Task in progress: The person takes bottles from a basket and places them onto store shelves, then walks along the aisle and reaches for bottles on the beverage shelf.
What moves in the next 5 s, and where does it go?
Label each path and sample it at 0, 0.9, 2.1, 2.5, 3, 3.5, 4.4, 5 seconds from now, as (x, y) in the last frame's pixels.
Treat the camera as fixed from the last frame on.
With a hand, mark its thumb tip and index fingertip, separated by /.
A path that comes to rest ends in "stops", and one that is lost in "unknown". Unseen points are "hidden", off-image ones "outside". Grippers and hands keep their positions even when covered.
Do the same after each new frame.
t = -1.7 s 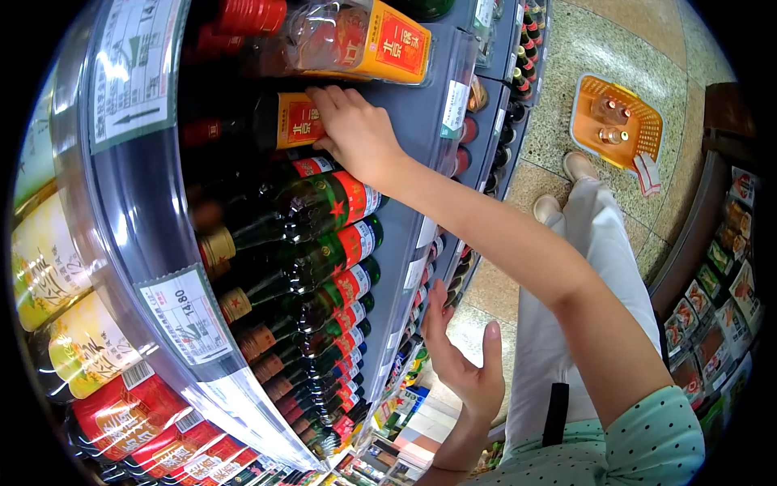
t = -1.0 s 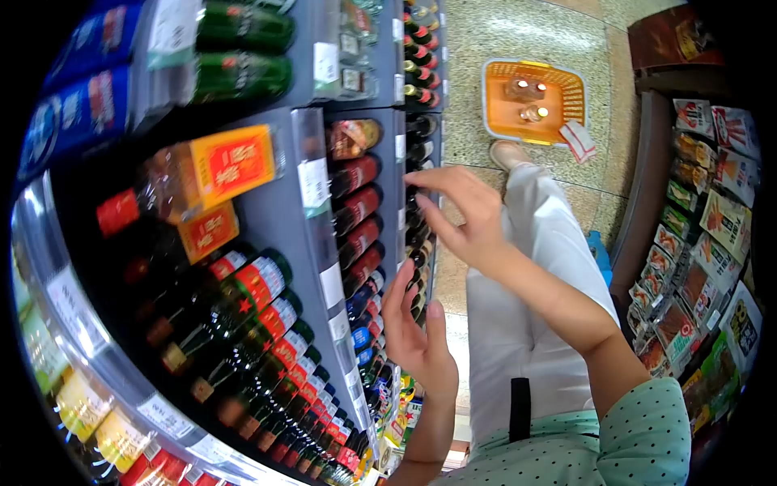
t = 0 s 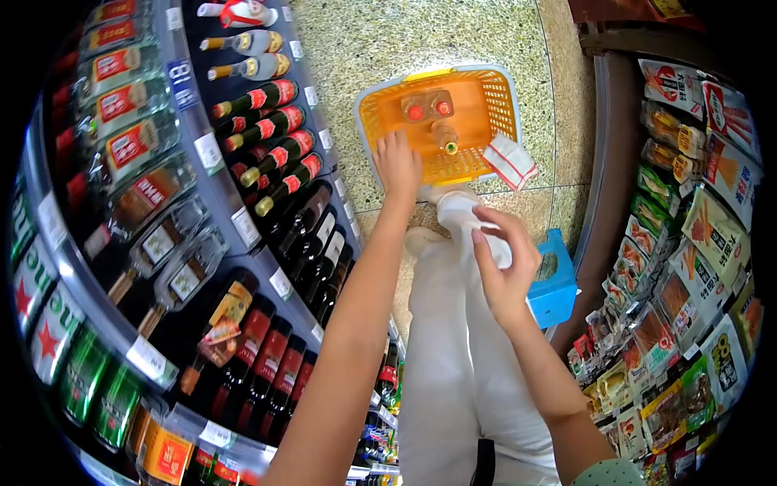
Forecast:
clear liquor bottle with red cap and orange label: (415, 108) (408, 114) outside outside outside (211, 470) (191, 463) (182, 456)
left hand: (415, 150)/(403, 129) (411, 121)/(400, 114) unknown
right hand: (475, 234)/(480, 210) (500, 209)/(508, 182) outside outside outside (230, 482)/outside (219, 472)/(188, 476) (207, 463)/(177, 465)

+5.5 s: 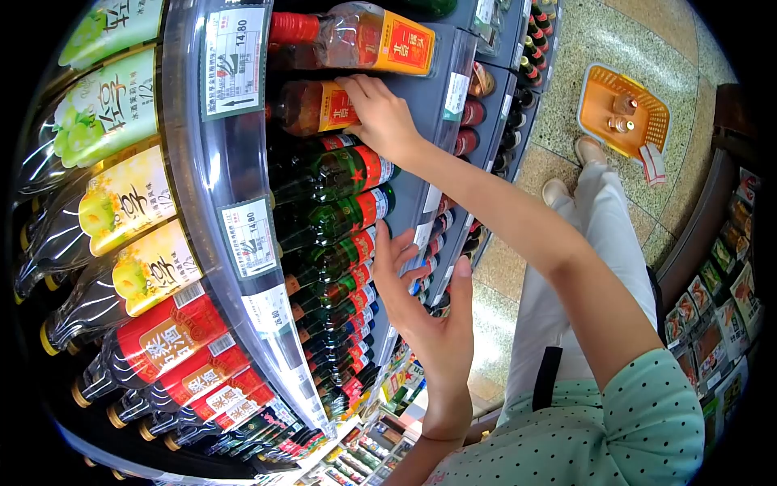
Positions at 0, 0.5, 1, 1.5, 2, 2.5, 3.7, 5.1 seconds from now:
clear liquor bottle with red cap and orange label: (313, 107) (304, 104) (307, 104) (328, 100) stops
clear liquor bottle with red cap and orange label: (624, 104) (624, 104) (624, 104) (624, 104) (624, 104) (624, 104) (635, 101) (513, 185)
left hand: (462, 257)/(377, 224) (457, 258)/(375, 226) (462, 255)/(380, 221) (519, 212)/(455, 165) (630, 165)/(625, 136) (632, 112)/(633, 102) (640, 104)/(642, 95) (548, 320)/(548, 281)
right hand: (351, 126)/(340, 81) (341, 123)/(331, 82) (345, 123)/(334, 81) (460, 111)/(450, 92) (643, 139)/(648, 126) (664, 167)/(669, 159) (668, 156)/(678, 147) (516, 212)/(549, 134)

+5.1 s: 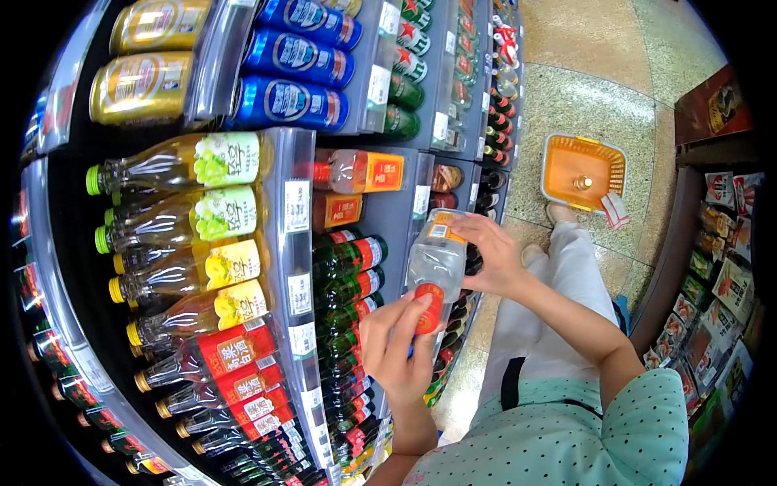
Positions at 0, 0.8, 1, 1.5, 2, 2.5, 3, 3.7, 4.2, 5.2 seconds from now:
clear liquor bottle with red cap and orange label: (437, 261) (362, 227) (358, 223) (344, 217) (338, 215) (330, 213) (329, 212) (345, 215) stops
left hand: (440, 319)/(422, 296) (394, 343)/(350, 330) (390, 341)/(350, 328) (392, 334)/(351, 320) (393, 327)/(355, 314) (394, 325)/(357, 311) unknown
right hand: (447, 276)/(453, 231) (374, 242)/(374, 206) (374, 239)/(373, 204) (362, 234)/(359, 200) (358, 232)/(353, 197) (350, 228)/(344, 194) (348, 226)/(344, 195) (355, 230)/(350, 194) (485, 229)/(486, 211) (586, 187)/(591, 176)

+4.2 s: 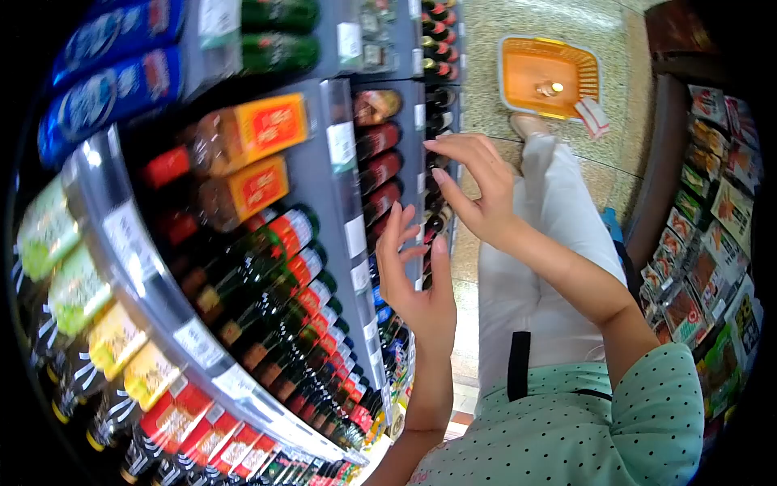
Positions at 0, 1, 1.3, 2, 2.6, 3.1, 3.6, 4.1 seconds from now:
clear liquor bottle with gold cap and red label: (549, 89) (552, 77) (548, 79) (587, 64) (641, 330) outside (304, 460) (314, 372)
left hand: (440, 237)/(393, 205) (561, 113)/(550, 91) (556, 116)/(545, 97) (562, 120)/(547, 86) (590, 259)/(580, 184) (443, 421)/(359, 404) (332, 446)/(252, 423) (373, 387)/(275, 390)
right hand: (437, 173)/(433, 145) (556, 93)/(561, 81) (552, 91)/(558, 85) (604, 96)/(614, 93) (628, 396)/(696, 353) outside (396, 434)/(342, 445) (344, 325)/(303, 301)

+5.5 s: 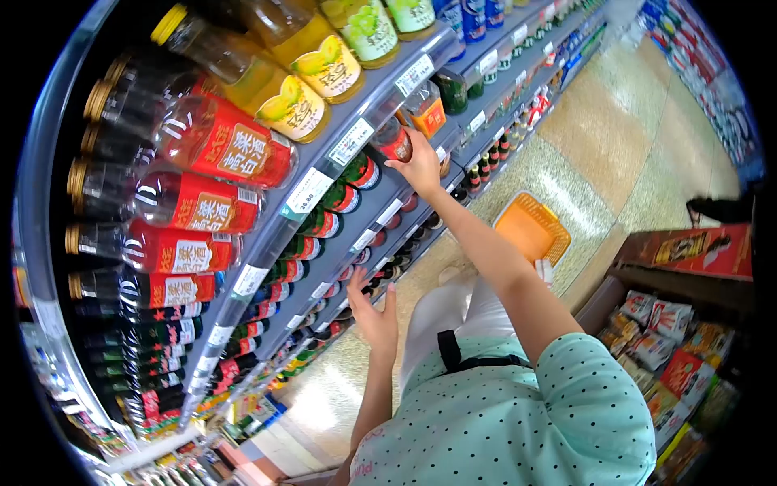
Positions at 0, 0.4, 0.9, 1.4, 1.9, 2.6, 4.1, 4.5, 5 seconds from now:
left hand: (392, 287)/(358, 269) (437, 297)/(400, 288) (471, 321)/(437, 326) (460, 306)/(437, 304) (399, 378)/(378, 371) unknown
right hand: (387, 163)/(403, 128) (392, 166)/(403, 134) (396, 168)/(408, 132) (392, 219)/(389, 202) (380, 281)/(388, 294) unknown

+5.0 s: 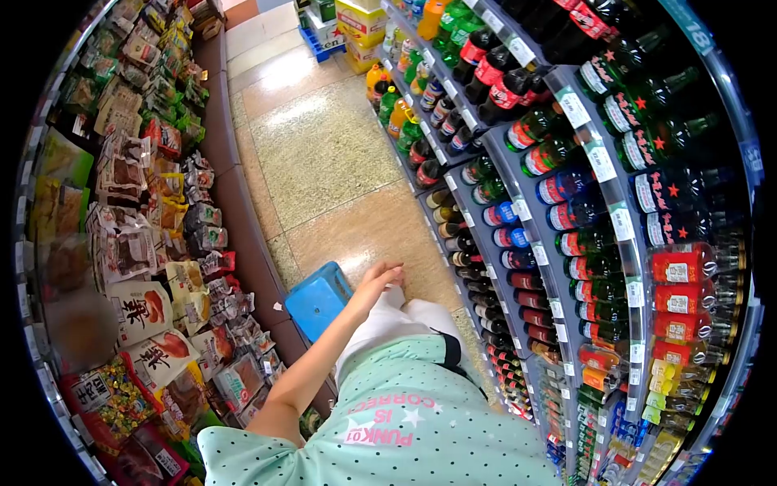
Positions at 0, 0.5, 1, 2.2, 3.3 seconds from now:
left hand: (397, 268)/(403, 265) (340, 301)/(331, 295) (355, 188)/(356, 191) (434, 6)/outside (461, 9)/(459, 4)
right hand: (462, 368)/(464, 367) (475, 347)/(479, 346) (467, 160)/(464, 163) (432, 26)/(433, 29) (407, 49)/(409, 51)

